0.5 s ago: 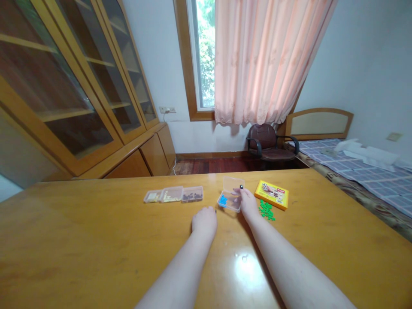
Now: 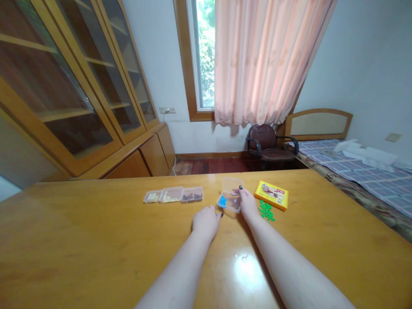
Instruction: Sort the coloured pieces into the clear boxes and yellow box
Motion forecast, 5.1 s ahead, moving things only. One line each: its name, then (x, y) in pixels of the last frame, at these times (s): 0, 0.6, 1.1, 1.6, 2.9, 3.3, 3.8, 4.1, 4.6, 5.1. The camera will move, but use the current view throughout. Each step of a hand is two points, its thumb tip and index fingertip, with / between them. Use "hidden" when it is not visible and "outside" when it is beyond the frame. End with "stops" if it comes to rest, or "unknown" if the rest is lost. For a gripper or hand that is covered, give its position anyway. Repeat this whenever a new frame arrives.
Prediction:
clear plastic box for blue pieces: (230, 200) (229, 201) (232, 198) (237, 192) (235, 195) (231, 200) (232, 198) (231, 198) (231, 199) (226, 203)
small blue piece: hidden hidden (229, 211) (229, 215) (229, 216) (223, 200) hidden hidden hidden hidden
left hand: (220, 213)/(213, 213) (210, 205)/(210, 210) (210, 204)/(210, 206) (227, 217)/(231, 212) (229, 218)/(226, 217) (224, 204)/(224, 203) (213, 218)/(203, 216) (214, 218)/(210, 219) (210, 214)/(210, 218) (214, 203)/(212, 202)
right hand: (240, 188)/(235, 191) (239, 189)/(234, 191) (242, 187)/(237, 189) (249, 186)/(242, 187) (246, 187)/(240, 188) (239, 188)/(234, 191) (242, 186)/(237, 189) (241, 187)/(236, 190) (240, 187)/(235, 190) (234, 191)/(229, 194)

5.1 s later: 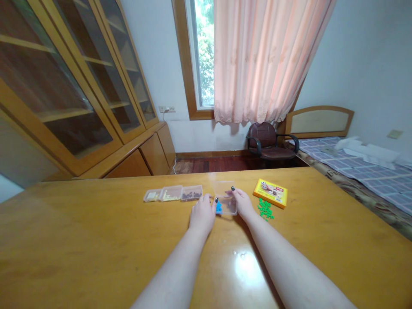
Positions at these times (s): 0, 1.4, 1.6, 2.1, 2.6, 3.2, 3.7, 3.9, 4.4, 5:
left hand: (214, 202)/(211, 200) (211, 205)/(207, 201) (213, 222)/(205, 225) (212, 213)/(212, 216) (212, 206)/(208, 207) (212, 209)/(211, 211) (210, 201)/(209, 201) (215, 207)/(209, 208) (208, 209)/(207, 212) (216, 208)/(210, 206)
right hand: (233, 189)/(228, 193) (233, 189)/(227, 193) (239, 186)/(233, 189) (238, 187)/(233, 190) (236, 186)/(231, 190) (238, 186)/(233, 189) (236, 187)/(231, 190) (241, 184)/(235, 188) (238, 186)/(233, 189) (235, 187)/(230, 190)

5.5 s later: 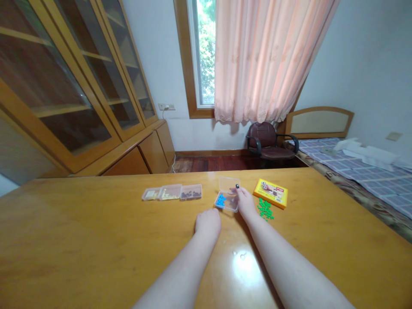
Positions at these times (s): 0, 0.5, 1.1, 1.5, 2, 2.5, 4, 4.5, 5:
clear plastic box for blue pieces: (227, 198) (226, 204) (227, 198) (228, 198) (228, 198) (228, 198) (225, 199) (223, 200) (219, 203)
left hand: (214, 214)/(214, 217) (217, 201)/(215, 202) (214, 217)/(213, 220) (206, 210)/(203, 214) (215, 232)/(207, 227) (213, 211)/(212, 216) (215, 197)/(215, 201) (220, 209)/(209, 188) (217, 215)/(206, 185)
right hand: (236, 186)/(231, 189) (231, 190)/(226, 194) (237, 186)/(233, 189) (237, 186)/(233, 189) (238, 186)/(233, 189) (237, 186)/(232, 189) (234, 187)/(229, 190) (234, 186)/(226, 185) (224, 198)/(222, 190)

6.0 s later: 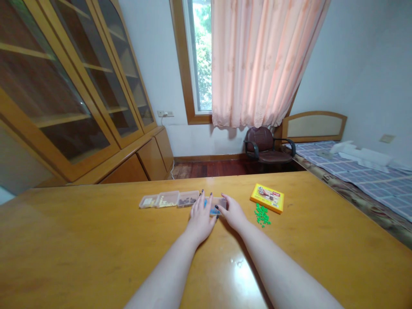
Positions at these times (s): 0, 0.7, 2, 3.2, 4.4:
clear plastic box for blue pieces: (216, 206) (213, 195) (209, 192) stops
yellow hinged box: (268, 198) (262, 195) (252, 210) (235, 207) (231, 201)
pile of green pieces: (262, 215) (262, 215) (246, 225) (234, 235) (231, 232)
left hand: (214, 217)/(213, 197) (224, 209)/(216, 192) (235, 222)/(231, 204) (230, 215)/(231, 204) (221, 205)/(216, 192)
right hand: (219, 207)/(221, 194) (266, 185)/(271, 180) (256, 218)/(264, 208) (245, 228)/(244, 214) (240, 207)/(238, 196)

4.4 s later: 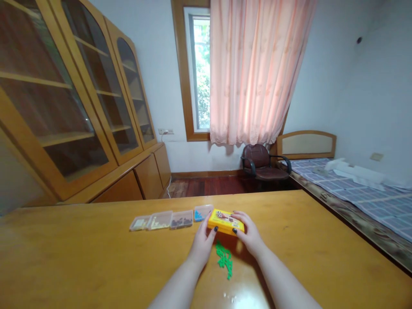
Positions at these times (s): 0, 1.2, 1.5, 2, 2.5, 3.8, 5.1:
yellow hinged box: (226, 222) (223, 224) (221, 223) (234, 216) (242, 216) (239, 219) (232, 224)
left hand: (216, 226)/(211, 213) (211, 223)/(210, 215) (210, 222)/(208, 213) (217, 225)/(212, 213) (218, 240)/(223, 239) (217, 238)/(216, 238) (218, 232)/(220, 229)
right hand: (235, 229)/(233, 216) (235, 234)/(236, 211) (230, 239)/(230, 217) (243, 213)/(239, 210) (252, 211)/(248, 212) (249, 213)/(245, 214) (241, 216)/(236, 218)

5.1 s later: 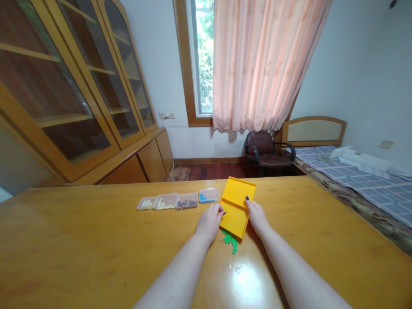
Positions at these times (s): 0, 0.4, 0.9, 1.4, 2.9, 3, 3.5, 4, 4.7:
yellow hinged box: (236, 206) (243, 202) stops
left hand: (222, 213)/(223, 211) (226, 219)/(226, 217) (227, 226)/(227, 226) (228, 223)/(227, 224) (223, 219)/(220, 223) (223, 219)/(220, 223) (224, 222)/(222, 225) (223, 222)/(222, 224) (220, 217)/(218, 216)
right hand: (246, 199)/(240, 201) (254, 195)/(248, 197) stops

